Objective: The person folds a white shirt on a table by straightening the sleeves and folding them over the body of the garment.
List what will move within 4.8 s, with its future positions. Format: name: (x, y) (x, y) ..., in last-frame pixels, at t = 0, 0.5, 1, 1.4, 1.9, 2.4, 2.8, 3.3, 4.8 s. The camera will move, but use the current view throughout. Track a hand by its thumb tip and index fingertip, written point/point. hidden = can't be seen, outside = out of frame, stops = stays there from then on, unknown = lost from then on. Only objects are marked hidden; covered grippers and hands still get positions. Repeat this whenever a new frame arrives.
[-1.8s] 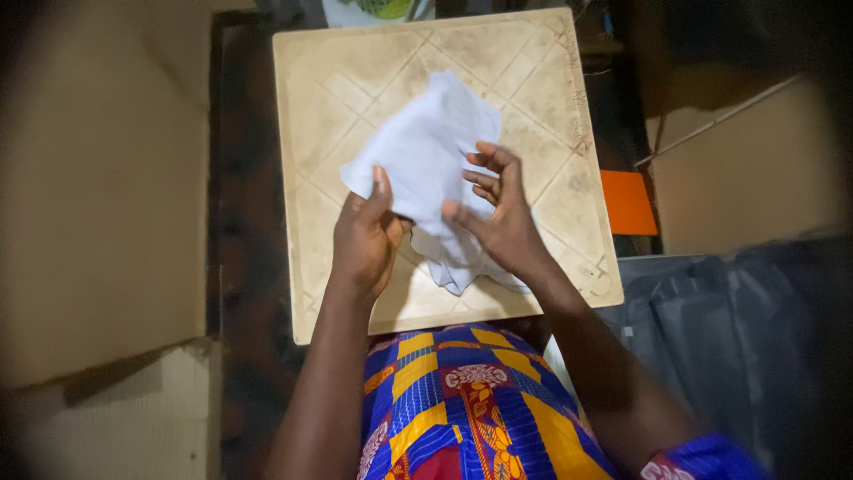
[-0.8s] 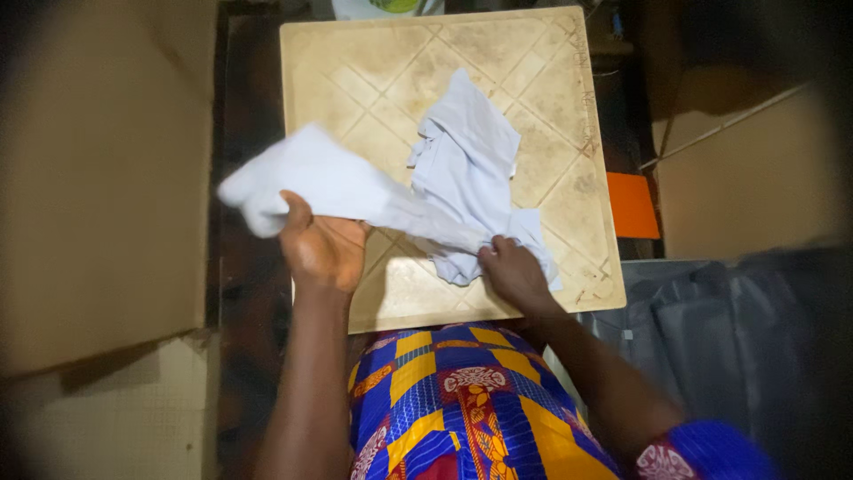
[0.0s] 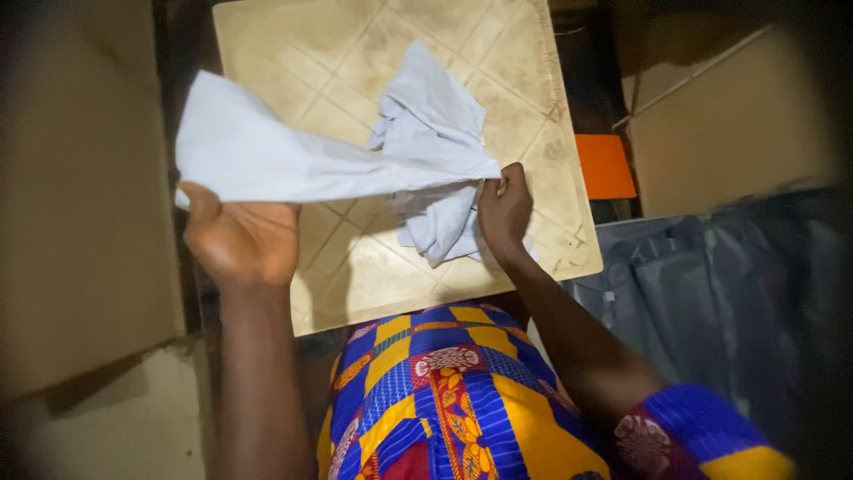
white shirt: (393, 163) (399, 179) (397, 177) (404, 176) (410, 183) (404, 170) (404, 174) (397, 171) (362, 180)
left hand: (182, 175)/(213, 121) (245, 205)/(279, 162) (224, 218)/(244, 184) (270, 209)/(299, 180) (296, 203)/(322, 173) (259, 212)/(284, 187) (267, 217)/(285, 196) (226, 222)/(246, 198) (172, 253)/(215, 202)
right hand: (491, 179)/(498, 181) (459, 193)/(451, 196) (471, 180)/(477, 183) (450, 189)/(456, 180) (435, 195)/(400, 213) (487, 156)/(455, 158) (488, 159)/(464, 156) (490, 164)/(467, 159) (505, 170)/(493, 170)

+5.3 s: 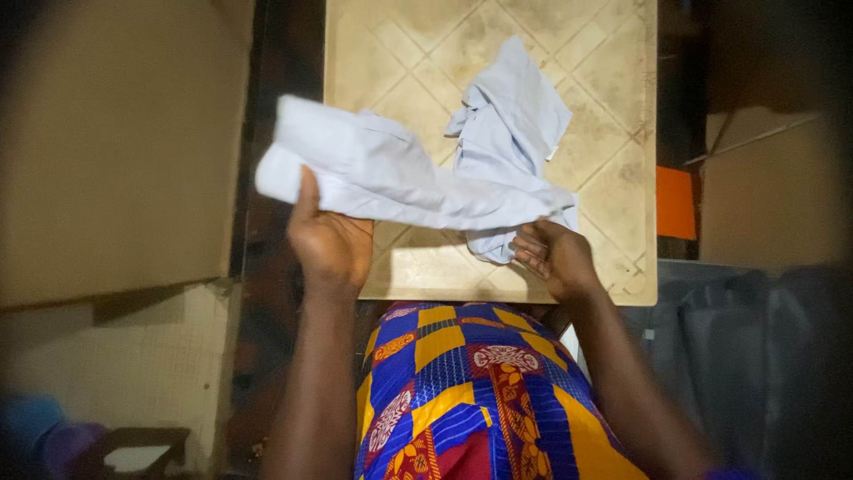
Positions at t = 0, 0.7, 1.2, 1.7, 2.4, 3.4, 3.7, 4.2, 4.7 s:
white shirt: (460, 176) (508, 160) (505, 167) (508, 162) (516, 166) (497, 168) (493, 168) (490, 167) (468, 163)
left hand: (303, 169)/(327, 136) (490, 200)/(450, 165) (429, 160)/(427, 154) (397, 139)/(424, 157) (502, 182)/(502, 179) (443, 131)/(452, 139) (431, 122)/(443, 128) (411, 115)/(418, 121) (200, 116)/(181, 96)
right hand: (546, 217)/(529, 220) (522, 190)/(511, 179) (562, 179)/(554, 153) (590, 155)/(551, 139) (523, 193)/(534, 160) (515, 217)/(511, 185) (512, 213)/(515, 194) (526, 211)/(520, 194) (558, 233)/(555, 227)

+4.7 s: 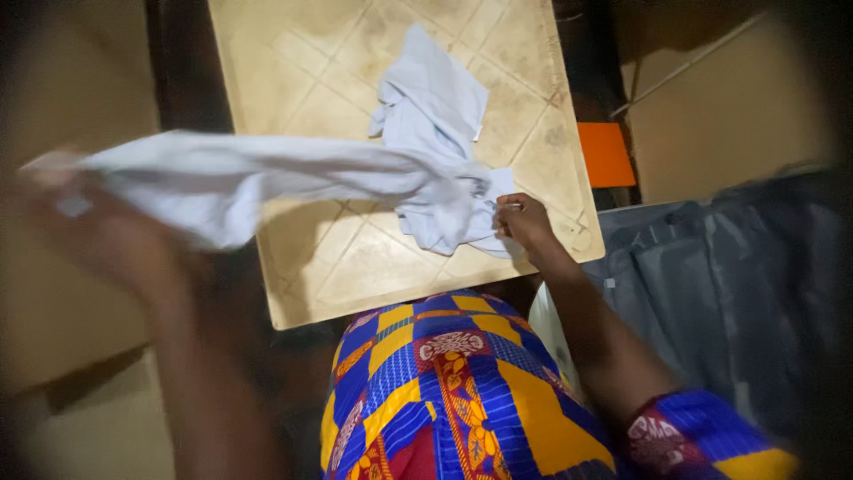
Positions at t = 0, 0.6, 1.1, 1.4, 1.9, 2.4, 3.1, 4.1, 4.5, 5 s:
white shirt: (386, 167) (394, 199) (404, 207) (428, 152) (435, 144) (421, 146) (432, 133) (449, 134) (471, 107) (422, 40)
left hand: (86, 184)/(61, 169) (61, 214)/(91, 181) (197, 241)/(222, 209) (332, 118)/(343, 96) (421, 204)/(373, 169) (379, 129)/(386, 129) (374, 122)/(360, 126) (311, 90)/(314, 75) (344, 84)/(318, 67) (236, 38)/(220, 23)
right hand: (503, 212)/(500, 206) (424, 231)/(427, 191) (478, 213)/(497, 204) (426, 233)/(425, 197) (454, 58)/(431, 78) (418, 231)/(462, 144) (416, 192)/(427, 159) (535, 108)/(542, 68) (621, 39)/(623, 1) (571, 36)/outside

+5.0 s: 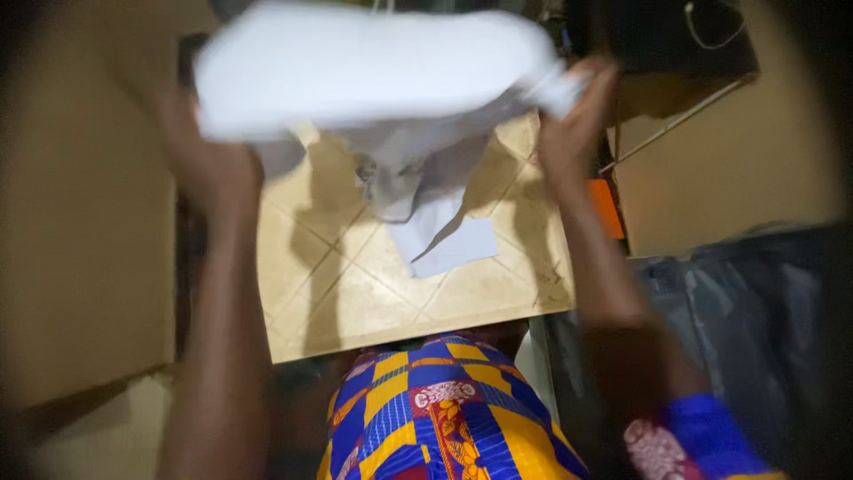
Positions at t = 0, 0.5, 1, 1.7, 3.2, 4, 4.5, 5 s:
white shirt: (393, 107) (357, 204) (372, 182) (374, 223) (381, 214) (391, 207) (391, 209) (390, 218)
left hand: (219, 112)/(204, 99) (275, 311)/(263, 306) (261, 222)/(284, 237) (353, 338)/(314, 314) (400, 264)/(386, 242) (404, 258)/(399, 236) (408, 252)/(399, 238) (413, 249)/(407, 235)
right hand: (535, 97)/(587, 62) (470, 264)/(458, 253) (487, 164)/(509, 145) (440, 309)/(432, 299) (419, 262)/(422, 236) (417, 255)/(425, 231) (426, 237)/(432, 214) (422, 243)/(428, 227)

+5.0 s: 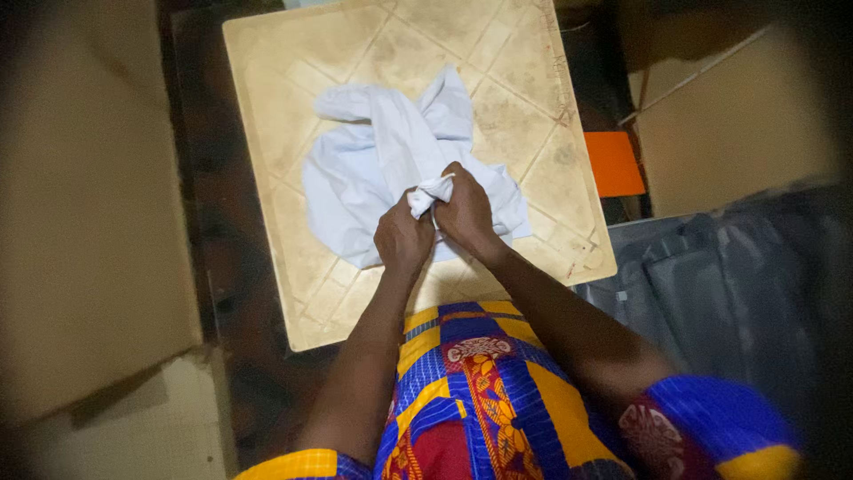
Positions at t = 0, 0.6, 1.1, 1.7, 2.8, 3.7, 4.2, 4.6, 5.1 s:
white shirt: (404, 173) (406, 175) (401, 171) (408, 177) (410, 174) (413, 176) (419, 179) stops
left hand: (428, 204)/(422, 191) (418, 208)/(409, 192) (415, 214)/(407, 196) (429, 219)/(416, 206) (436, 207)/(420, 192) (423, 211)/(411, 187) (404, 212)/(391, 189) (420, 205)/(403, 195) (407, 210)/(388, 194)
right hand: (436, 199)/(443, 183) (426, 209)/(428, 190) (437, 201)/(442, 172) (451, 197)/(459, 171) (466, 186)/(474, 166) (467, 188)/(473, 160) (450, 197)/(455, 183) (427, 219)/(438, 188) (460, 204)/(467, 173)

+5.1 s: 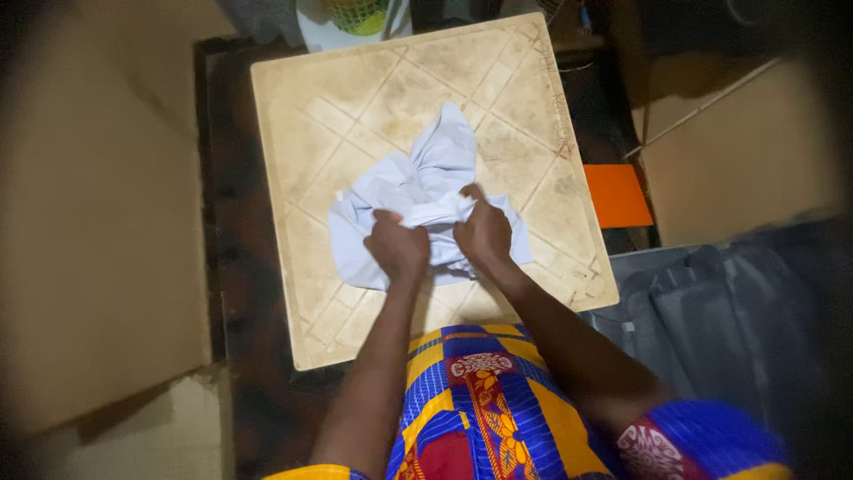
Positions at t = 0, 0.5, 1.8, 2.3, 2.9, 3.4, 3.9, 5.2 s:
white shirt: (426, 203) (432, 201) (437, 117) (425, 178) (423, 179) (425, 173) stops
left hand: (413, 229)/(395, 213) (420, 236)/(416, 223) (432, 130)/(405, 104) (430, 244)/(420, 224) (412, 224)/(403, 208) (438, 223)/(424, 212) (423, 210)/(417, 199) (427, 218)/(420, 198)
right hand: (464, 224)/(470, 195) (453, 228)/(456, 211) (469, 136)/(493, 94) (442, 246)/(454, 230) (446, 224)/(445, 212) (454, 207)/(461, 193) (456, 204)/(461, 192) (466, 198)/(466, 181)

